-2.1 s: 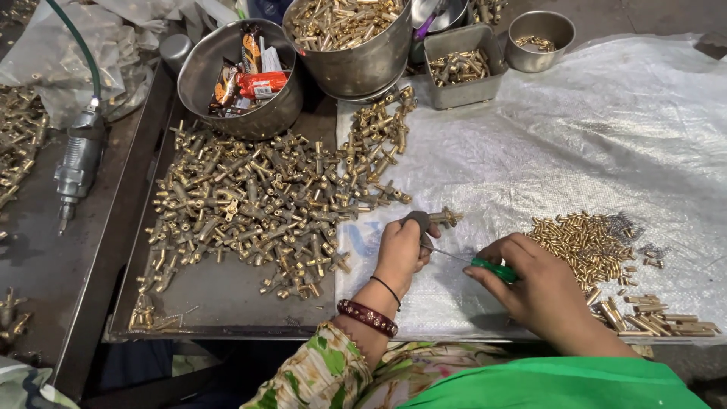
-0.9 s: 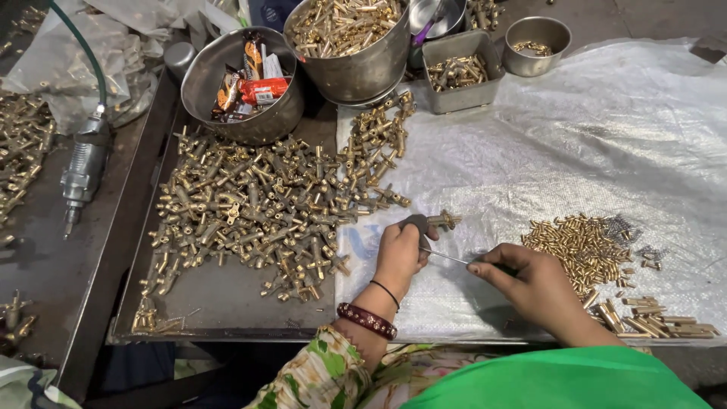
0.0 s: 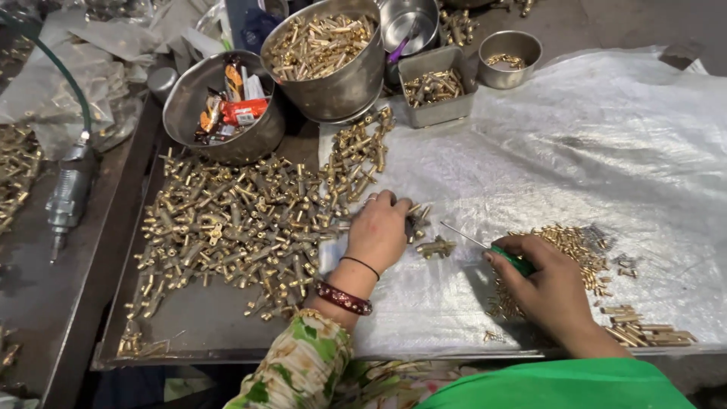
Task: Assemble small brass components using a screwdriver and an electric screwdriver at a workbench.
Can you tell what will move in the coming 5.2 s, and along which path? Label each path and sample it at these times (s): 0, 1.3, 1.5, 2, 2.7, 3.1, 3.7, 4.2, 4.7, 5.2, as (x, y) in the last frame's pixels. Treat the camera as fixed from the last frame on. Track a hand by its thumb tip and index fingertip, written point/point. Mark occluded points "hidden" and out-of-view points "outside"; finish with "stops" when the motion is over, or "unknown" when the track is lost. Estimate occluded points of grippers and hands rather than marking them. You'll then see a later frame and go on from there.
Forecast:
green-handled screwdriver: (493, 249) (482, 254) (509, 237) (500, 244) (463, 269) (455, 281) stops
dark grey grip pad: hidden (398, 232) (384, 219) (357, 210) (388, 231) (389, 242) (388, 240) (395, 245) stops
brass valve body: hidden hidden hidden (373, 213) (393, 258) (396, 258) (396, 259) (400, 263) stops
left hand: (395, 221)/(402, 204) (394, 219)/(419, 229) (386, 221)/(396, 199) (360, 216)/(371, 200) (396, 229)/(404, 235) (395, 236)/(406, 257) (394, 234)/(410, 255) (398, 240)/(414, 258) stops
right hand: (492, 259)/(500, 246) (483, 276)/(483, 252) (512, 253)/(517, 234) (504, 259)/(510, 237) (473, 286)/(472, 261) (464, 300)/(460, 276) (463, 304)/(456, 282) (465, 299)/(465, 281) (459, 297)/(467, 279) (456, 297)/(465, 277)

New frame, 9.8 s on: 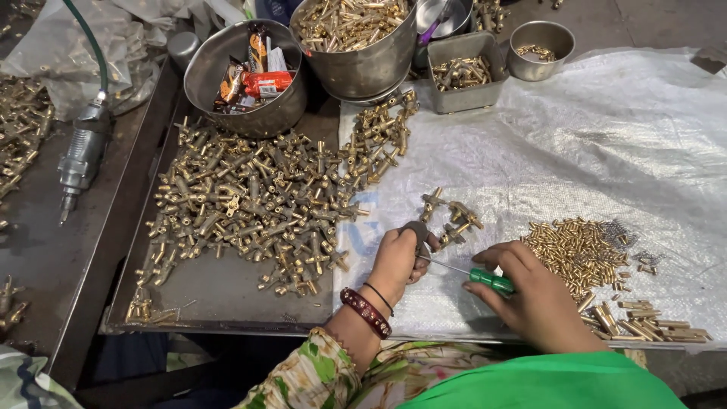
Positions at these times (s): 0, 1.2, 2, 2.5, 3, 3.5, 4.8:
green-handled screwdriver: (473, 274) (473, 272) (487, 267) (516, 261) (498, 267) (496, 271) (491, 269)
dark grey grip pad: (416, 233) (417, 229) (365, 230) (424, 221) (432, 229) stops
brass valve body: (421, 252) (423, 248) (446, 221) stops
brass valve body: hidden hidden (347, 197) (438, 236) (437, 245) stops
left hand: (416, 233)/(434, 247) (415, 230)/(433, 243) (360, 230)/(367, 205) (433, 214)/(445, 214) (439, 224)/(450, 245) (436, 222)/(448, 244) (430, 225)/(447, 241)
right hand: (472, 289)/(483, 266) (481, 280)/(484, 274) (489, 282)/(490, 268) (527, 275)/(529, 251) (501, 281)/(504, 262) (500, 289)/(498, 266) (495, 287)/(503, 269)

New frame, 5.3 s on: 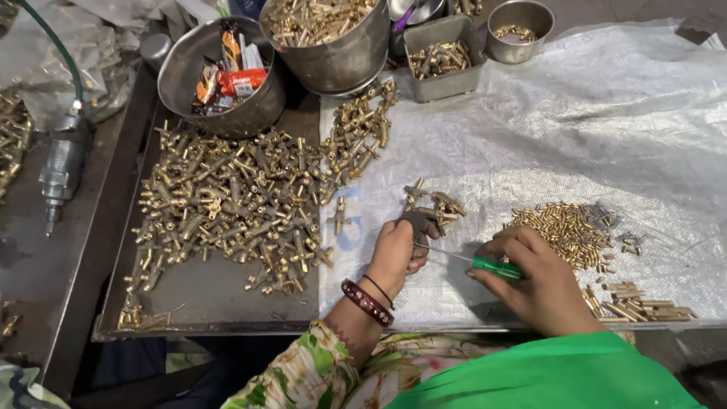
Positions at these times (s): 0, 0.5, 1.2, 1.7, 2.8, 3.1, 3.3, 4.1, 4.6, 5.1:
green-handled screwdriver: (475, 262) (476, 262) (473, 261) (473, 252) (565, 100) (599, 154) (551, 202) (467, 235) (473, 245) (472, 246)
dark grey grip pad: (415, 223) (413, 223) (413, 222) (416, 222) hidden hidden (443, 200) (402, 199) (407, 200) (410, 201)
brass valve body: (418, 240) (418, 241) (419, 241) (422, 239) hidden hidden (446, 226) (406, 218) (411, 220) (413, 221)
left hand: (415, 222)/(431, 237) (415, 225)/(432, 238) (414, 223)/(431, 238) (416, 227)/(433, 239) (552, 310)/(594, 300) (519, 285)/(566, 267) (451, 216)/(480, 217) (404, 185)/(432, 206) (408, 191)/(436, 209) (414, 192)/(436, 210)
right hand: (477, 277)/(489, 255) (478, 277)/(489, 254) (476, 277)/(488, 256) (475, 269)/(484, 245) (557, 111)/(572, 101) (597, 165)/(607, 147) (557, 211)/(559, 192) (473, 250)/(474, 230) (482, 259)/(481, 237) (483, 260)/(481, 238)

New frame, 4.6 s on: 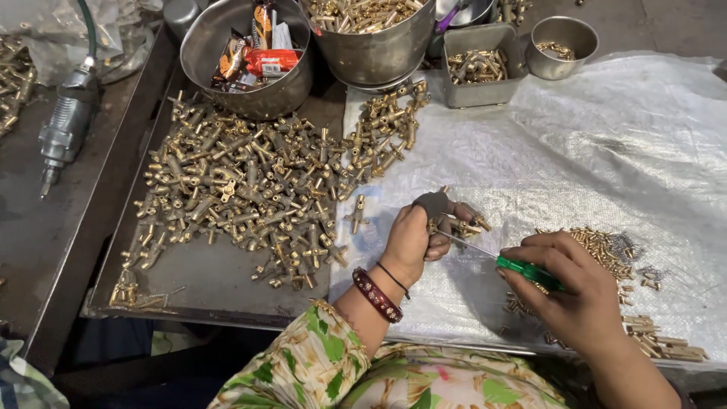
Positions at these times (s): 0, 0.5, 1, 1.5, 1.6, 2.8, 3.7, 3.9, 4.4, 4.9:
green-handled screwdriver: (500, 260) (499, 262) (499, 261) (499, 262) (499, 262) (494, 252) (495, 251) (493, 250) (510, 246) (503, 255)
right hand: (507, 276)/(510, 254) (508, 277)/(510, 255) (509, 276)/(510, 255) (509, 277)/(509, 256) (509, 277)/(509, 257) (494, 265)/(507, 247) (495, 268)/(505, 245) (495, 266)/(506, 244) (509, 264)/(516, 243) (509, 271)/(510, 250)

